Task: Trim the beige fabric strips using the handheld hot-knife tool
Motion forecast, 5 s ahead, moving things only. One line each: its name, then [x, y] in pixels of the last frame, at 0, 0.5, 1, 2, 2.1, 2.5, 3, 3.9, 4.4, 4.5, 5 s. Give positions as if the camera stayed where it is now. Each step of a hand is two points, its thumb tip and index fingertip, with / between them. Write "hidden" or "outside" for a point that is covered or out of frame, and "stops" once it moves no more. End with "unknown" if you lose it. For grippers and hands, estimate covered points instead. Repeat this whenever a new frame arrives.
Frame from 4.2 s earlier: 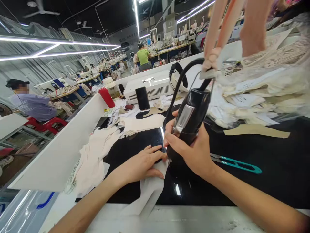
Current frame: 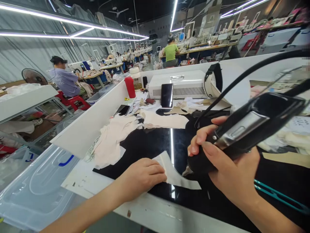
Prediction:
black handheld hot-knife tool: [245, 131] [245, 155] [241, 155] [211, 116] [211, 116] [223, 119] [217, 122] [224, 128] [233, 134] [232, 134] [278, 154]
pale beige fabric piece: [167, 173] [167, 176] [166, 178] [164, 177] [164, 178] [164, 178] [164, 178] [164, 178] [164, 179] [164, 179] [155, 165]
left hand: [163, 178]/[166, 180] [166, 161]/[172, 162] [166, 165]/[171, 165] [167, 166]/[170, 164] [167, 166]/[170, 164] [165, 166]/[170, 165] [164, 167]/[168, 167] [170, 175]/[172, 176] [169, 177]/[170, 178] [169, 177]/[170, 178] [181, 181]/[181, 183]
right hand: [198, 138]/[211, 124] [203, 152]/[214, 135] [214, 153]/[223, 132] [173, 122]/[188, 114] [173, 123]/[188, 114] [180, 126]/[196, 115] [177, 127]/[194, 118] [180, 133]/[198, 123] [186, 139]/[202, 126] [183, 139]/[201, 128] [213, 153]/[234, 139]

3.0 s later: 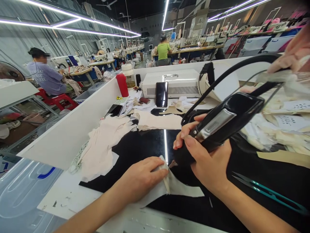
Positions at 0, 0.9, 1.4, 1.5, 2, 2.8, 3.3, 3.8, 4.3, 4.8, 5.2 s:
black handheld hot-knife tool: [221, 125] [230, 132] [241, 139] [239, 139] [294, 163] [285, 155] [301, 168] [285, 158] [255, 148] [260, 128] [285, 111]
pale beige fabric piece: [162, 186] [163, 186] [163, 187] [163, 187] [153, 173] [151, 179] [151, 178] [152, 178] [151, 178] [167, 191] [168, 185]
left hand: [162, 173]/[166, 172] [169, 183]/[170, 183] [168, 185]/[169, 185] [168, 185]/[168, 186] [182, 190]/[181, 190] [179, 199]/[185, 199] [181, 200]/[186, 198] [179, 201]/[186, 199] [180, 201]/[185, 201] [169, 181]/[173, 183] [167, 169]/[165, 174]
right hand: [178, 132]/[196, 121] [183, 140]/[201, 127] [192, 148]/[206, 131] [187, 147]/[206, 132] [225, 165]/[245, 146] [220, 165]/[233, 142] [239, 182]/[243, 152] [221, 169]/[230, 144] [193, 157]/[216, 141] [210, 145]/[227, 126] [207, 188]/[201, 188]

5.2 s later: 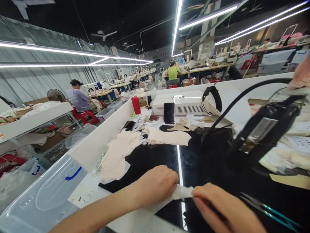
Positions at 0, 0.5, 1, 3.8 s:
pale beige fabric piece: [172, 194] [165, 136] stops
left hand: [174, 183]/[173, 188] [156, 126]/[159, 124] [157, 131]/[154, 129] [190, 209]/[180, 191]
right hand: [208, 201]/[201, 199] [174, 142]/[173, 144] [180, 136]/[178, 134] [194, 168]/[178, 166]

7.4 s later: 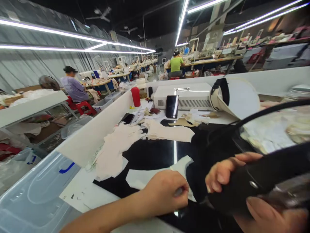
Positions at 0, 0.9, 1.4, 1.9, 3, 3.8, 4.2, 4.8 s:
black handheld hot-knife tool: [269, 184] [271, 178] [274, 179] [277, 180] [269, 182] [266, 181] [266, 180] [269, 180]
left hand: [185, 195]/[187, 197] [188, 192]/[188, 196] [190, 195]/[187, 192] [191, 193]/[193, 199] [188, 197]/[192, 206] [187, 199]/[190, 206] [197, 201]/[190, 203] [196, 199]/[193, 202]

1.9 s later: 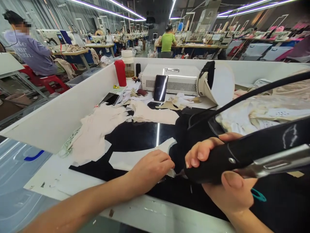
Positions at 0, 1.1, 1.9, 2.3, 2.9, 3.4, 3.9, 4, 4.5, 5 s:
black handheld hot-knife tool: [259, 155] [251, 157] [249, 157] [249, 156] [251, 155] [251, 153] [247, 153] [247, 153] [247, 152] [248, 150]
left hand: [169, 166]/[170, 171] [166, 170]/[169, 176] [165, 171]/[168, 177] [173, 171]/[167, 174] [172, 171]/[170, 173] [173, 171]/[171, 174] [172, 172]/[171, 175] [172, 172]/[171, 175] [172, 172]/[171, 175] [170, 167]/[172, 170]
right hand: [224, 169]/[221, 140] [228, 169]/[223, 140] [230, 170]/[225, 140] [226, 171]/[225, 140] [225, 172]/[226, 141] [226, 165]/[229, 136] [222, 166]/[224, 138] [224, 166]/[224, 138] [219, 161]/[223, 139] [216, 162]/[219, 139]

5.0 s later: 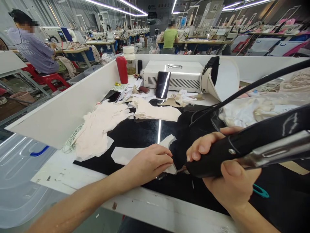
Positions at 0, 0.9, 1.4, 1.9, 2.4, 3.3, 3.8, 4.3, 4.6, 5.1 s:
black handheld hot-knife tool: [254, 144] [248, 115] [240, 115] [242, 114] [246, 114] [259, 118] [260, 122] [266, 122] [265, 123] [264, 124]
pale beige fabric piece: [144, 153] [140, 168] [138, 167] [138, 165] [137, 164] [137, 165] [137, 164] [139, 164] stops
left hand: [172, 163]/[174, 167] [172, 160]/[170, 166] [171, 153]/[171, 165] [176, 151]/[170, 162] [174, 153]/[171, 163] [176, 156]/[173, 161] [171, 159]/[169, 164] [164, 159]/[167, 165] [170, 165]/[168, 170] [165, 162]/[168, 169]
right hand: [220, 156]/[224, 134] [211, 125]/[216, 113] [210, 124]/[210, 113] [214, 125]/[210, 115] [215, 125]/[214, 116] [221, 128]/[220, 115] [221, 131]/[221, 118] [221, 135]/[226, 120] stops

